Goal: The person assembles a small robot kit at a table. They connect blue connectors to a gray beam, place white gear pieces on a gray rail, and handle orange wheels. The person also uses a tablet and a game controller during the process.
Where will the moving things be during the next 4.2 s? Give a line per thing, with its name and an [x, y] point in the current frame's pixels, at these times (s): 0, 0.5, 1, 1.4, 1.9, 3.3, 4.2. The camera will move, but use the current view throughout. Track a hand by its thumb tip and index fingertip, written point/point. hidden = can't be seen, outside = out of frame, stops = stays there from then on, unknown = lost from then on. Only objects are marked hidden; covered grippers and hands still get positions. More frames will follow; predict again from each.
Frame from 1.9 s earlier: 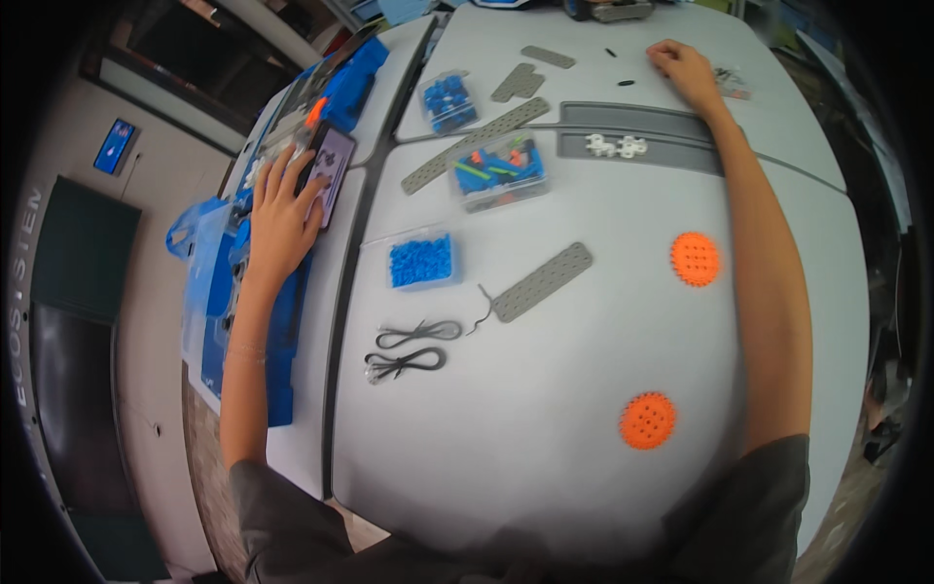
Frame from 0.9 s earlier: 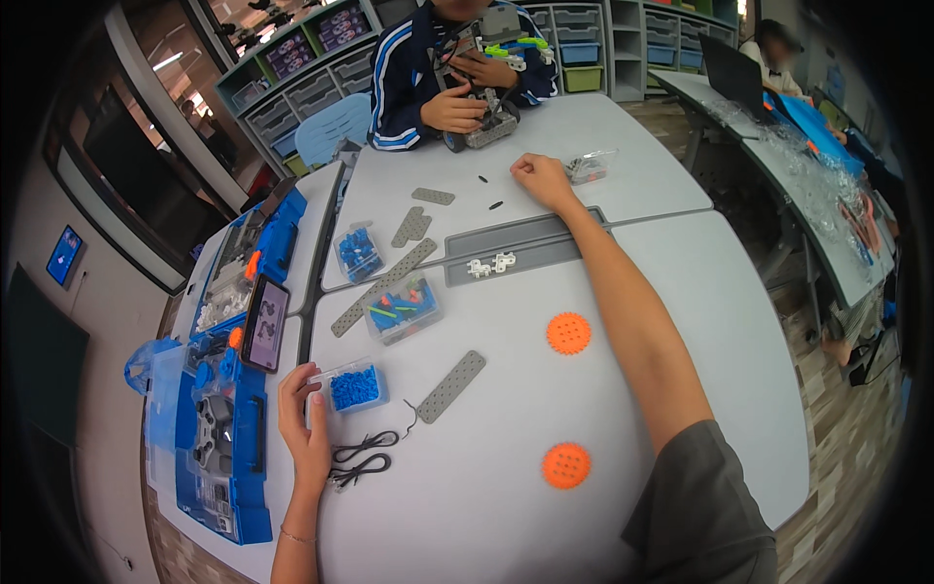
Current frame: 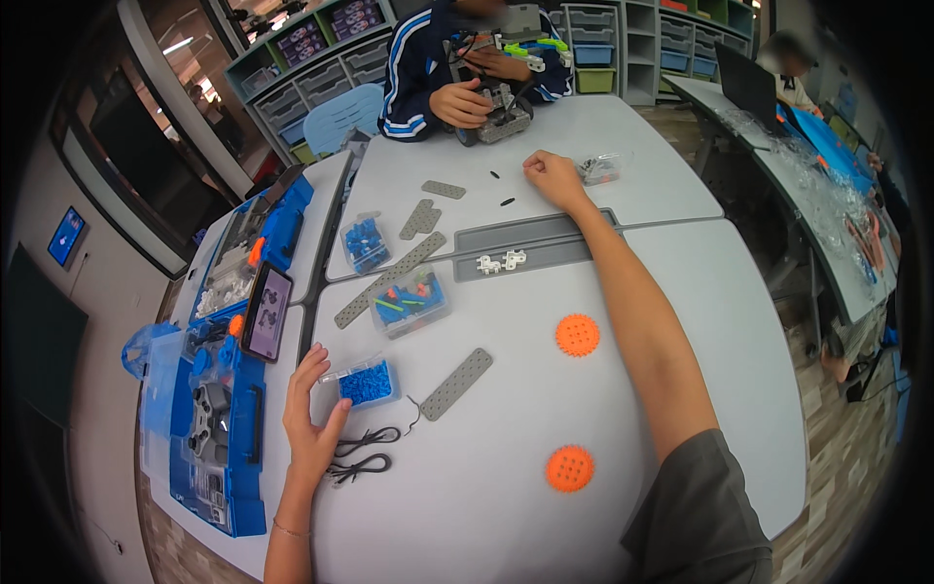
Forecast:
gray VEX game controller: [209, 416] [209, 416] [209, 416] [209, 416] [209, 416] [209, 416] [205, 376]
small clear box of blue pins: [365, 384] [377, 380] [382, 373] [380, 368] [363, 381] stops
orange gear wheel: [569, 469] [569, 469] [569, 469] [569, 469] [565, 467] [572, 415] [589, 388]
left hand: [346, 398]/[330, 363] [371, 414]/[369, 391] [375, 406]/[375, 387] [368, 391]/[374, 380] [480, 544]/[458, 508] [197, 428]/[186, 416] [197, 379]/[198, 378]
right hand: [527, 170]/[527, 167] [528, 169]/[528, 167] [526, 166]/[525, 161] [577, 253]/[577, 243] [556, 425]/[560, 381] [588, 395]/[590, 352] [619, 365]/[622, 339]

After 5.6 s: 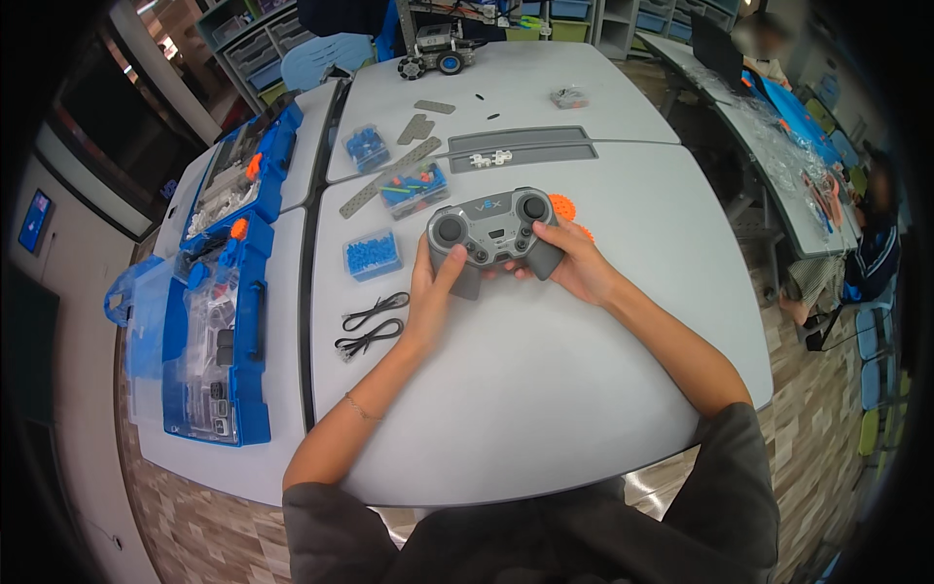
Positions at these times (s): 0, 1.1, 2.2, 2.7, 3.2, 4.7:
gray VEX game controller: [493, 231] [501, 257] [492, 260] stops
left hand: [463, 244]/[446, 215] [482, 277]/[442, 234] [450, 252]/[445, 241] [451, 248]/[453, 243] [453, 247]/[451, 242] [440, 248]/[447, 240]
right hand: [539, 213]/[514, 219] [514, 274]/[527, 202] [533, 239]/[518, 219] [525, 234]/[510, 222] [450, 131]/[443, 95] [552, 241]/[556, 187]

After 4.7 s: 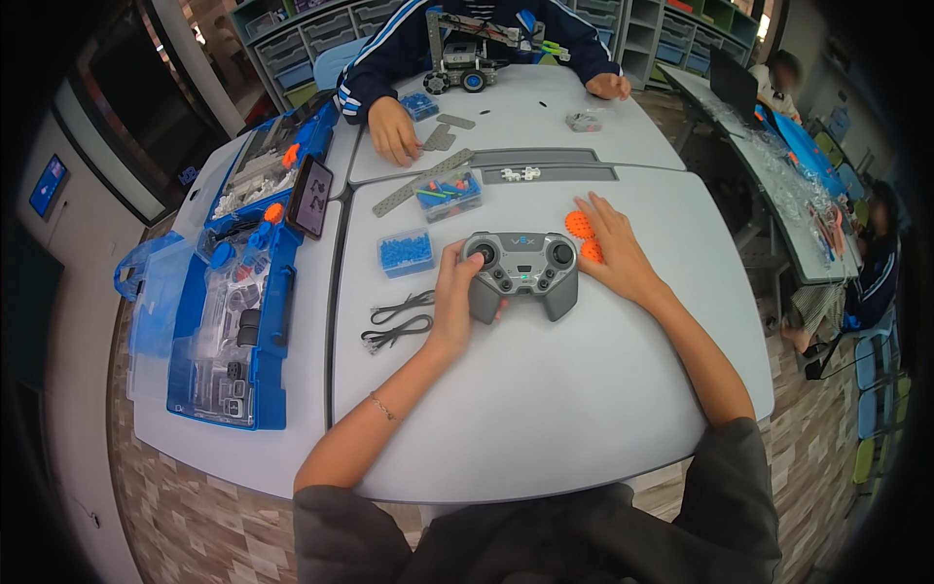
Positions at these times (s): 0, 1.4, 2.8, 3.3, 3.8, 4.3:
orange gear wheel: [593, 251] [585, 233] stops
left hand: [476, 250]/[480, 245] [480, 260]/[473, 251] [365, 203]/[350, 194] [327, 215]/[287, 185] [314, 191]/[284, 177] [294, 172]/[279, 180]
right hand: [574, 255]/[581, 204] [553, 256]/[536, 247] [567, 242]/[555, 251] [565, 233]/[549, 242] [567, 231]/[545, 247] [572, 228]/[551, 242]

